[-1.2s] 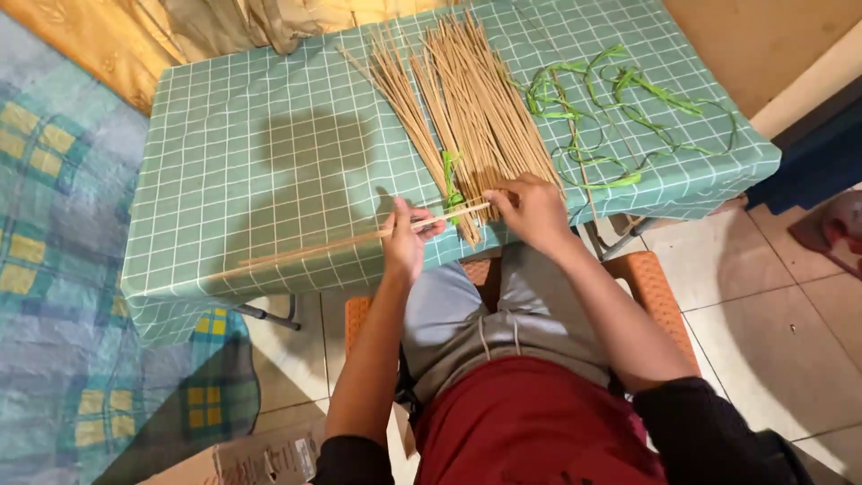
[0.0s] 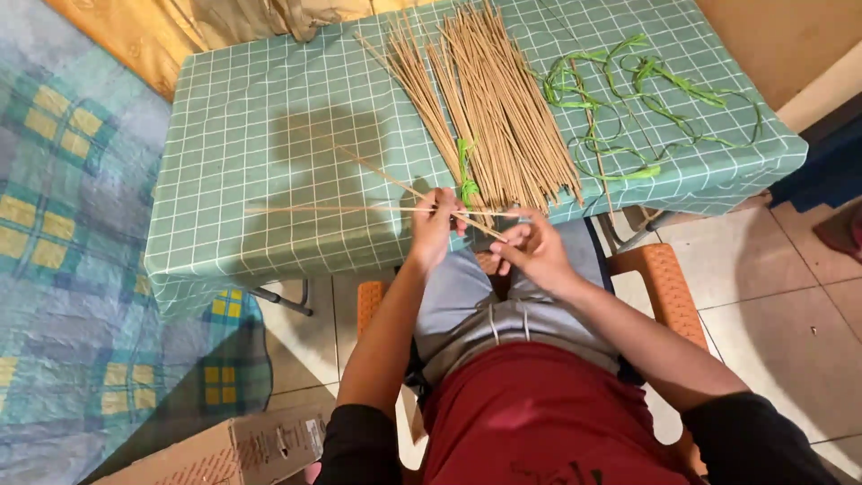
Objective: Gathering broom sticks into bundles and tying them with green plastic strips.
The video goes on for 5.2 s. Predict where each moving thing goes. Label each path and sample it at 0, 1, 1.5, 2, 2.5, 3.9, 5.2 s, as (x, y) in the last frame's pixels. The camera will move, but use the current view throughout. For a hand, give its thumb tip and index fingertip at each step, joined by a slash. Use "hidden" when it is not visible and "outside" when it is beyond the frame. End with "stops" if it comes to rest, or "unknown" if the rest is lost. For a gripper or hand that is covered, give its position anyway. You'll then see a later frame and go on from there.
small untied bunch of broom sticks: (393, 205) (434, 154) (434, 129) (439, 125) (426, 128) (433, 130) (435, 133)
single thin broom stick: hidden hidden hidden (572, 86) (558, 98) hidden hidden
left hand: (448, 185)/(455, 205) (455, 188)/(463, 193) (438, 179)/(455, 181) (444, 180)/(457, 179) (447, 184)/(456, 175) (443, 188)/(457, 198) (456, 194)/(477, 196)
right hand: (494, 245)/(511, 205) (504, 229)/(508, 230) (553, 199)/(556, 193) (605, 168)/(613, 150) (572, 187)/(586, 162) (532, 205)/(547, 195) (493, 249)/(494, 237)

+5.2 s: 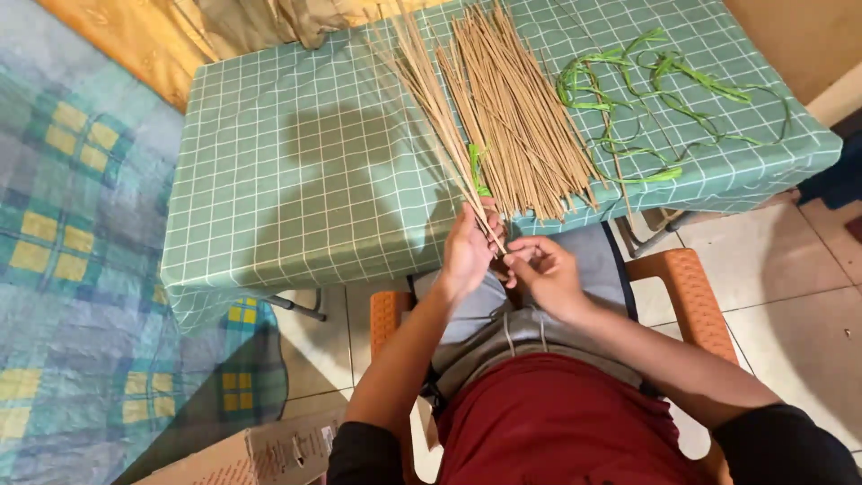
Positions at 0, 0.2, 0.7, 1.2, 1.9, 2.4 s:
small untied bunch of broom sticks: (446, 140) (448, 138) (449, 127) (414, 116) (454, 143) (461, 136)
left hand: (468, 202)/(490, 203) (472, 204)/(489, 214) (455, 198)/(478, 214) (439, 194)/(460, 206) (471, 199)/(494, 204) (477, 204)/(493, 219)
right hand: (507, 258)/(508, 245) (496, 270)/(498, 257) (537, 215)/(551, 215) (587, 189)/(590, 189) (501, 262)/(503, 269) (498, 266)/(501, 267)

